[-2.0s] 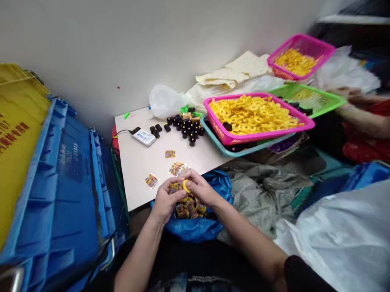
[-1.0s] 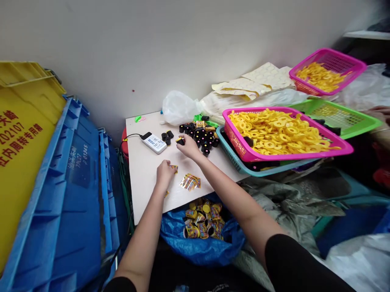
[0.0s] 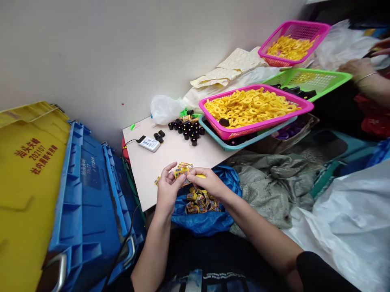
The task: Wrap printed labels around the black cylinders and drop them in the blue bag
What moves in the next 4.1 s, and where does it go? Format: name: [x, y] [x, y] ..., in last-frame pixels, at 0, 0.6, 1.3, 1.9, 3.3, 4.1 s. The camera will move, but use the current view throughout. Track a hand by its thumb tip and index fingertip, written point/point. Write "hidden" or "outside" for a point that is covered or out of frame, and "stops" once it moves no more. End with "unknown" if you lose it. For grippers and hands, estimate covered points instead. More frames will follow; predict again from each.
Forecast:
black cylinder with yellow cap: [199, 178] [193, 166] [192, 171] [195, 172] hidden hidden
black cylinder with yellow cap: [160, 140] [160, 140] [160, 140] [160, 140] [161, 139] [200, 165]
left hand: [185, 174]/[177, 163] [178, 173]/[180, 171] [176, 173]/[182, 172] [194, 180]/[188, 169] [159, 182]/[155, 178] [156, 173]/[154, 167]
right hand: [185, 177]/[190, 183] [197, 169]/[195, 159] [193, 172]/[193, 168] [201, 165]/[186, 165] [161, 144]/[159, 138] [200, 165]/[201, 161]

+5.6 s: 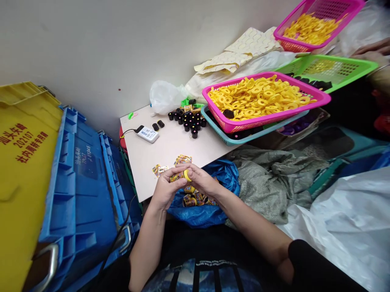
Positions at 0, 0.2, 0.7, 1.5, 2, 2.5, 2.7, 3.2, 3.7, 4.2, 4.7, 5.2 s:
black cylinder with yellow cap: [155, 127] [155, 127] [155, 127] [171, 138] [191, 163] [189, 171] [185, 165] [182, 165] [184, 167] [188, 170] [189, 170] [202, 173]
printed yellow label: hidden hidden hidden [151, 168] [147, 167] [147, 167] [156, 168] [171, 176] [175, 178] [176, 178] [177, 172] [179, 170]
left hand: [188, 179]/[186, 169] [189, 182]/[186, 171] [177, 174]/[178, 168] [150, 169]/[148, 163] [148, 166]/[145, 163] [149, 167]/[149, 166] [155, 166]/[152, 163] [166, 170]/[166, 170] [170, 169]/[171, 170] [173, 170]/[174, 171] [182, 174]/[179, 166] [173, 169]/[173, 162]
right hand: [188, 170]/[176, 167] [186, 177]/[178, 171] [177, 140]/[175, 141] [172, 124]/[171, 128] [191, 154]/[185, 154] [189, 170]/[188, 163] [185, 166]/[185, 159] [185, 163]/[183, 156] [187, 164]/[185, 158] [191, 172]/[189, 162] [190, 171]/[190, 163] [200, 163]/[197, 170]

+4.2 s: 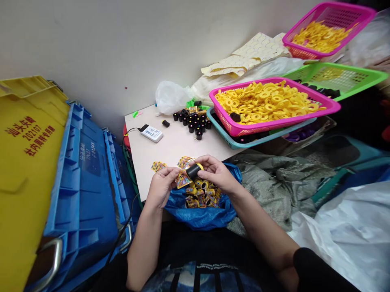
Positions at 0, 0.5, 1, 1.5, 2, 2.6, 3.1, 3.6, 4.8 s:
black cylinder with yellow cap: [194, 171] [195, 171] [211, 174] [209, 181] [200, 168] [196, 177] [197, 176] [186, 168] [174, 163]
printed yellow label: [182, 179] [183, 172] [185, 171] [186, 168] [185, 168] [187, 177] [189, 176] [182, 171] [175, 167]
left hand: [180, 170]/[180, 172] [188, 175]/[185, 166] [179, 170]/[178, 163] [179, 166]/[182, 161] [178, 165]/[182, 162] [197, 180]/[193, 171] [197, 174]/[194, 170] [191, 170]/[188, 166] [178, 168]/[178, 162]
right hand: [198, 174]/[196, 163] [196, 173]/[196, 164] [206, 165]/[203, 172] [202, 167]/[198, 173] [200, 171]/[199, 162] [202, 171]/[190, 168] [205, 158]/[191, 167] [192, 164]/[187, 167] [194, 155]/[190, 154]

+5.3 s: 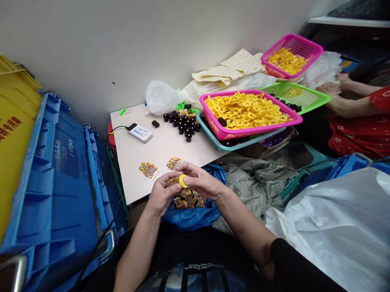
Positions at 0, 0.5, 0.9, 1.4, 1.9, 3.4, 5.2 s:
black cylinder with yellow cap: [180, 181] [187, 185] [184, 180] hidden hidden hidden hidden
black cylinder with yellow cap: [155, 123] [155, 123] [155, 123] [155, 123] [156, 124] [184, 176] hidden
printed yellow label: [174, 181] [182, 185] [179, 180] hidden hidden hidden hidden
printed yellow label: hidden hidden hidden hidden [141, 166] [176, 178] hidden
left hand: [183, 185]/[181, 175] [192, 192]/[190, 175] [182, 181]/[183, 169] [146, 168]/[145, 167] [140, 167]/[140, 164] [186, 181]/[181, 172] [145, 167]/[142, 164]
right hand: [184, 179]/[178, 171] [200, 173]/[178, 169] [187, 186]/[182, 173] [163, 141]/[162, 139] [156, 128]/[154, 121] [189, 165]/[179, 167] unknown

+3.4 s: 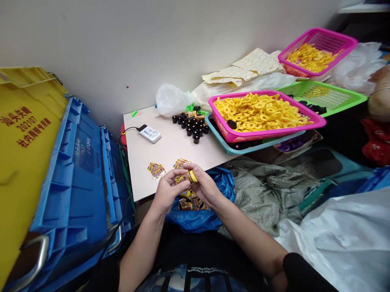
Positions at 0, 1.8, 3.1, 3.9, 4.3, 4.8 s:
black cylinder with yellow cap: hidden hidden [196, 176] [193, 184] [189, 185] hidden
printed yellow label: hidden [149, 167] [185, 178] [186, 185] [186, 186] hidden
left hand: [190, 182]/[187, 173] [153, 167]/[151, 163] [183, 179]/[182, 175] [197, 188]/[194, 177] [200, 192]/[196, 181] [187, 200]/[185, 191]

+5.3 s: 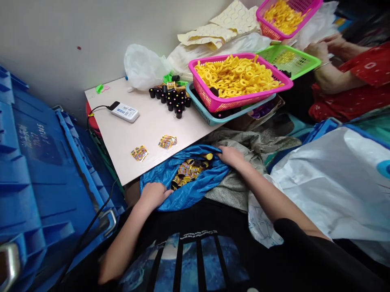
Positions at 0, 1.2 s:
left hand: [172, 189]/[164, 198] [155, 161]/[156, 171]
right hand: [217, 154]/[217, 152] [207, 153]/[204, 144]

